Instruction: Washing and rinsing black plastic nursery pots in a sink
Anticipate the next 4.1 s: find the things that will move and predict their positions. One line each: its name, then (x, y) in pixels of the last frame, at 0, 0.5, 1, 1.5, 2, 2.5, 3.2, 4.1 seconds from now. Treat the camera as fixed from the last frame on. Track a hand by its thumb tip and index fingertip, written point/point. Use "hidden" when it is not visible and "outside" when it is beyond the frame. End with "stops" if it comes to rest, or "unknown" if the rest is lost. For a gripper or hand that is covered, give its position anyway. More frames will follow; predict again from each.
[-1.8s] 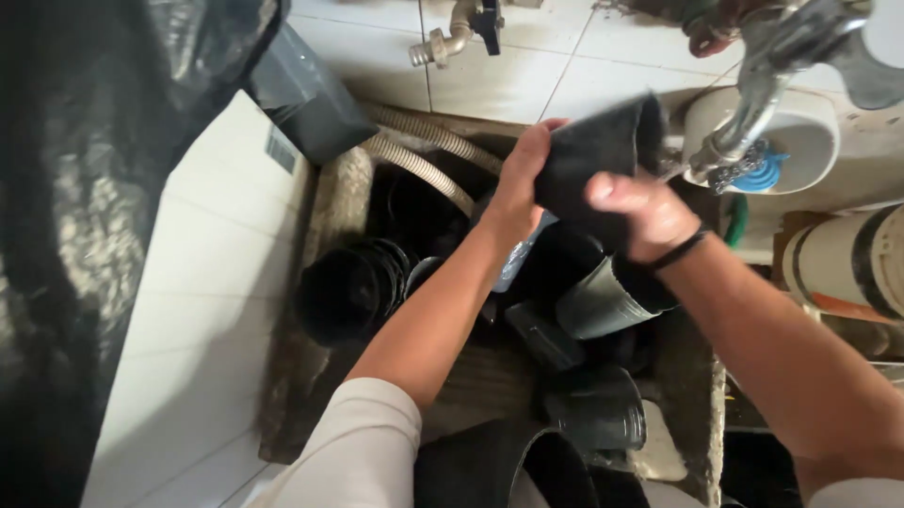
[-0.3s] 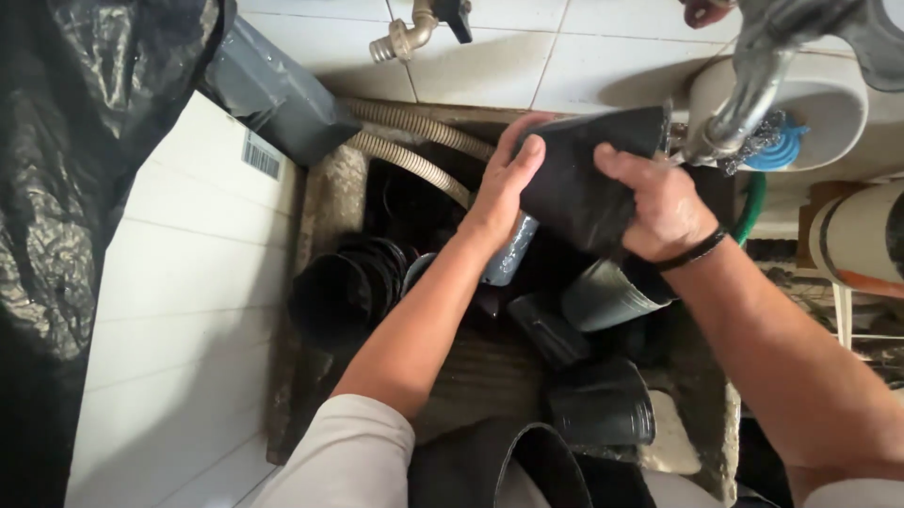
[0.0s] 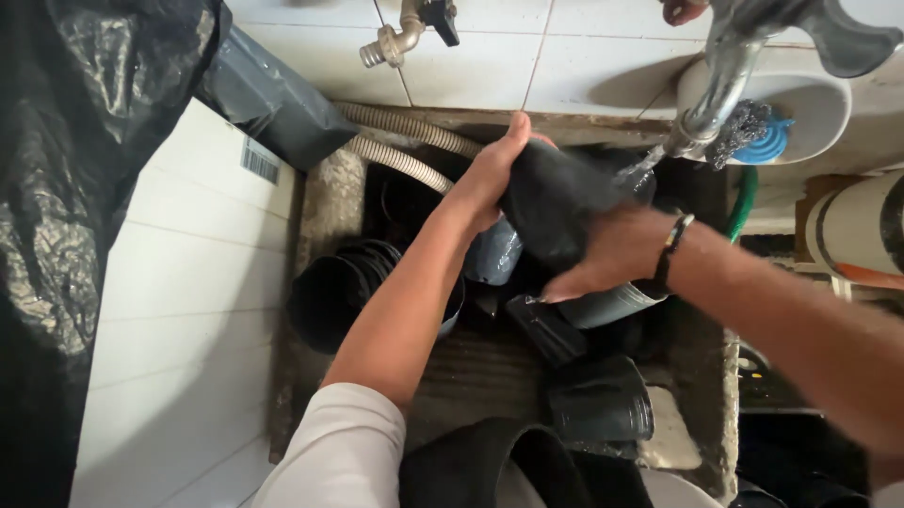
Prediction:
black plastic nursery pot: (572, 202) (564, 179) (544, 166) (572, 204) (577, 207) (563, 200) (566, 197) (596, 195)
left hand: (531, 115)/(553, 143) (525, 119)/(549, 128) (494, 129)/(500, 143) (580, 209)/(560, 190) (568, 210)/(557, 182) (542, 207)/(528, 180) (518, 170)/(566, 180) (562, 130)/(580, 122)
right hand: (521, 292)/(539, 233) (542, 210)/(554, 205) (554, 226)/(554, 197) (580, 203)/(589, 201) (598, 203)/(602, 184) (600, 195)/(592, 170) (593, 112)/(636, 144) (530, 191)/(535, 196)

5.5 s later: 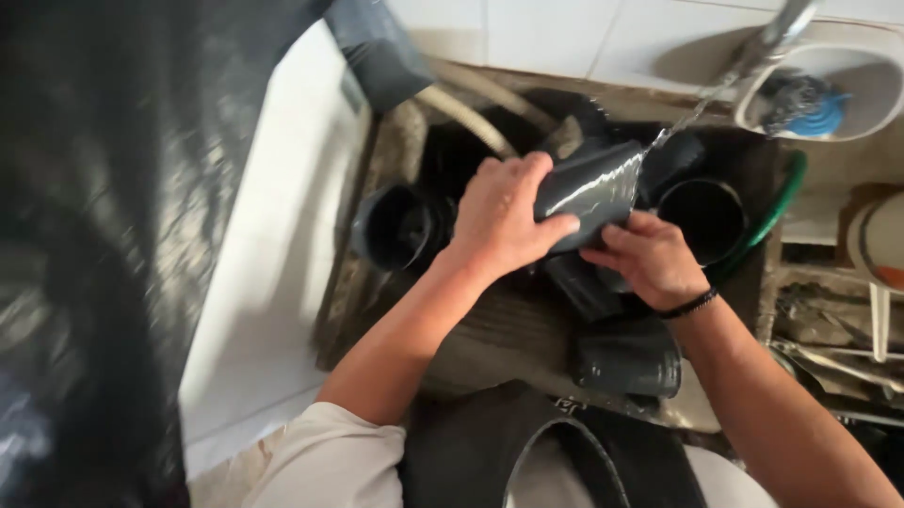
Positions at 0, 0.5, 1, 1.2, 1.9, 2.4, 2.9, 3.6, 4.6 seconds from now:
black plastic nursery pot: (586, 195) (403, 196) (399, 222) stops
black plastic nursery pot: (532, 202) (532, 202) (491, 245) (597, 165) (678, 104) (673, 115) (666, 115) (680, 75) (669, 98)
left hand: (573, 223)/(546, 173) (397, 250)/(350, 210) (361, 264)/(326, 229) (449, 243)/(448, 215) (625, 78)/(648, 78) (637, 75)/(641, 77) (625, 74)/(637, 82) (620, 69)/(629, 58) (627, 54)/(634, 90)
right hand: (605, 231)/(608, 224) (557, 271)/(550, 247) (540, 247)/(554, 246) (633, 158)/(654, 161) (630, 161)/(620, 121) (656, 178)/(649, 141) (619, 209)/(621, 191) (647, 88)/(642, 91) (611, 216)/(607, 186)

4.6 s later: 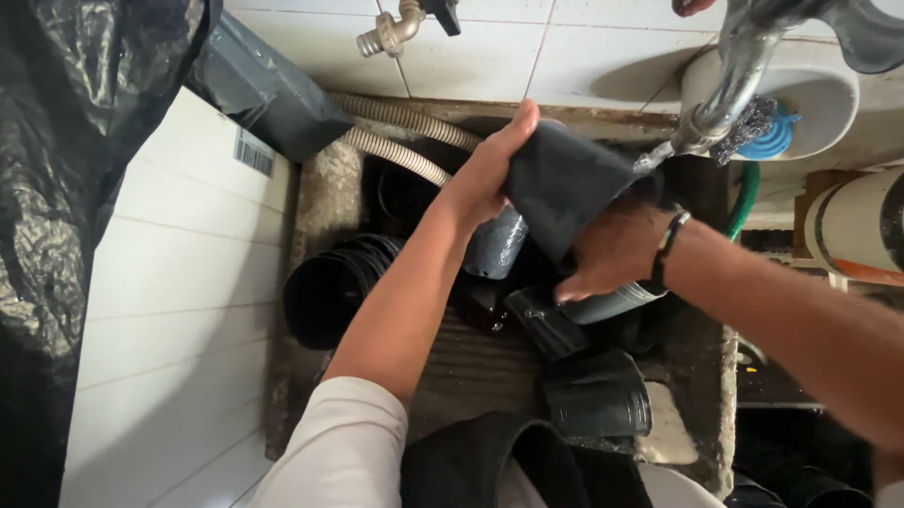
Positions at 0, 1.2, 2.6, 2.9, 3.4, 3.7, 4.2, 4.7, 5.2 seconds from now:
black plastic nursery pot: (576, 190) (580, 186) (563, 183) (578, 182) (580, 192) (580, 188) (603, 196) (624, 213) (553, 309)
chrome tap handle: (847, 23) (847, 23) (847, 23) (847, 23) (847, 23) (847, 23) (847, 23) (815, 1) hidden
left hand: (540, 104)/(558, 129) (573, 213)/(561, 181) (549, 184)/(552, 144) (537, 188)/(514, 132) (533, 121)/(560, 129) (542, 125)/(553, 123) (539, 131)/(572, 140) (618, 197)/(605, 148) (543, 317)/(528, 246)
right hand: (544, 283)/(540, 239) (570, 220)/(585, 200) (598, 192)/(615, 186) (586, 140)/(609, 152) (543, 296)/(556, 191) (531, 272)/(542, 221) (553, 259)/(562, 222) (671, 144)/(882, 6) (646, 355)/(647, 328)

